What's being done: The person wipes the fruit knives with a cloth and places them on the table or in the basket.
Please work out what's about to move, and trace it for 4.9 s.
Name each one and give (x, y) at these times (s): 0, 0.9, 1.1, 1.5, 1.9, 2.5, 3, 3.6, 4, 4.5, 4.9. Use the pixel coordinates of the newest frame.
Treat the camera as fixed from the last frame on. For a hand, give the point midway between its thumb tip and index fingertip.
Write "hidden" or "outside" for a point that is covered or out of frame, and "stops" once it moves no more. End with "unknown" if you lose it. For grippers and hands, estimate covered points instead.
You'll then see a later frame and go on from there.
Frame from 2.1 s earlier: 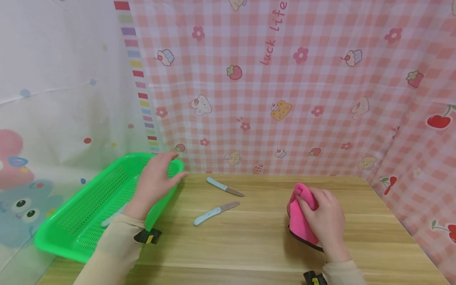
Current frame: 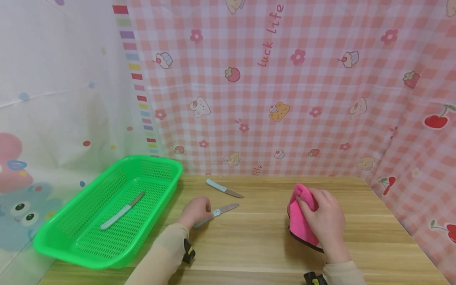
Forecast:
fruit knife with light blue handle: (216, 213) (216, 214) (216, 214) (215, 213) (219, 210) (226, 202) (233, 200) (239, 203) stops
pink cloth with black trim: (303, 218) (303, 218) (303, 218) (303, 218) (303, 218) (293, 217) (278, 218) (258, 219) (257, 218) (258, 215) (266, 208)
left hand: (211, 211) (213, 213) (213, 213) (213, 212) (215, 208) (223, 202) (230, 201) (237, 203) stops
right hand: (299, 193) (299, 193) (299, 193) (299, 193) (297, 193) (288, 193) (272, 197) (252, 199) (250, 198) (253, 195) (262, 188)

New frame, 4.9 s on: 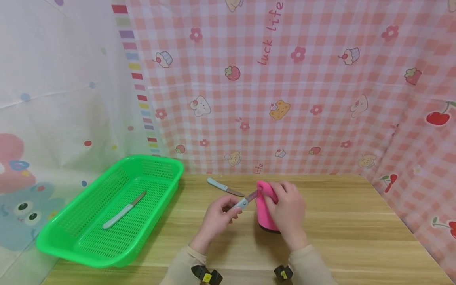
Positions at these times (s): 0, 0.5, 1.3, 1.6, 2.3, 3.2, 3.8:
pink cloth with black trim: (267, 207) (274, 205) (275, 207) (264, 213) (255, 220) (258, 218) (264, 214)
right hand: (263, 186) (271, 185) (270, 187) (258, 193) (247, 199) (252, 197) (259, 193)

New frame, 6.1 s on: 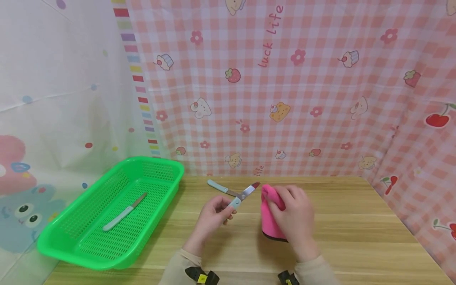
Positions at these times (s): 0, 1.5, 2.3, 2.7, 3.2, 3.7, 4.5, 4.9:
fruit knife with light blue handle: (235, 203) (243, 210) (244, 210) (242, 209) (236, 205) (233, 203) (232, 196) (236, 199)
pink cloth with black trim: (272, 213) (260, 219) (277, 211) (285, 210) (284, 209) (285, 209) (278, 210) (263, 219)
left hand: (233, 204) (242, 208) (241, 209) (240, 207) (233, 202) (231, 200) stops
right hand: (267, 191) (255, 198) (273, 189) (281, 186) (282, 186) (282, 186) (273, 189) (256, 197)

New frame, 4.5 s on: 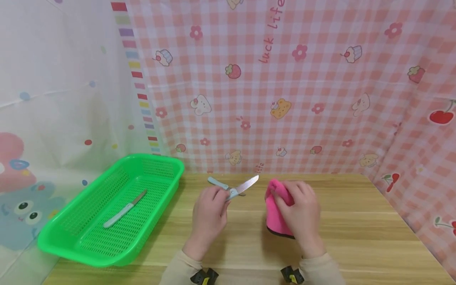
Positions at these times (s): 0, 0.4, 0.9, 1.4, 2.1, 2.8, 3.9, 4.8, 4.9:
fruit knife with light blue handle: (232, 194) (236, 197) (243, 202) (245, 203) (245, 202) (241, 199) (245, 202) stops
pink cloth with black trim: (279, 208) (264, 217) (260, 219) (266, 215) (280, 209) (280, 209) (261, 219) (263, 217) (266, 215)
left hand: (228, 195) (230, 196) (238, 198) (240, 199) (240, 198) (236, 196) (239, 199) stops
right hand: (274, 187) (256, 195) (253, 197) (261, 193) (278, 186) (277, 185) (255, 197) (258, 195) (261, 193)

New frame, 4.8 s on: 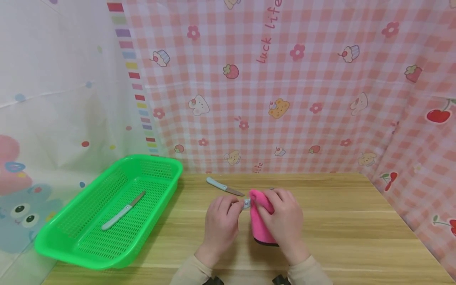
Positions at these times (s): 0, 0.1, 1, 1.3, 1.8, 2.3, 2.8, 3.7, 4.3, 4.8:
fruit knife with light blue handle: (246, 204) (246, 204) (245, 203) (241, 200) (235, 197) (236, 197) (240, 199) (245, 204) stops
pink cloth with black trim: (261, 218) (265, 215) (284, 208) (289, 207) (287, 207) (273, 213) (263, 218) (261, 220) (264, 218) (273, 213)
left hand: (238, 201) (238, 201) (239, 200) (235, 199) (231, 195) (231, 196) (235, 198) (240, 202) stops
right hand: (257, 195) (259, 193) (282, 184) (288, 183) (284, 183) (268, 190) (256, 196) (254, 197) (258, 195) (268, 191)

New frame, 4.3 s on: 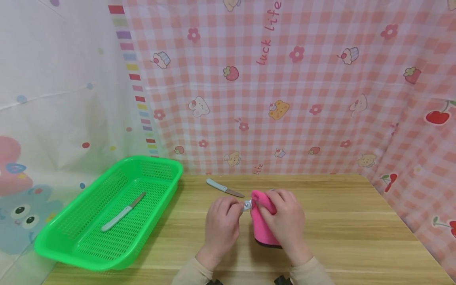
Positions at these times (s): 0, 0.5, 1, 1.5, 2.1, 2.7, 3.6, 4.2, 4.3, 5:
fruit knife with light blue handle: (246, 206) (247, 206) (247, 206) (244, 205) (237, 201) (224, 189) (183, 163) (148, 159) (143, 161) (127, 181)
pink cloth with black trim: (264, 219) (273, 214) (281, 211) (286, 210) stops
left hand: (240, 203) (241, 203) (241, 203) (239, 203) (233, 199) (220, 190) (183, 165) (153, 161) (147, 162) (129, 181)
right hand: (258, 196) (268, 192) (277, 187) (283, 185) stops

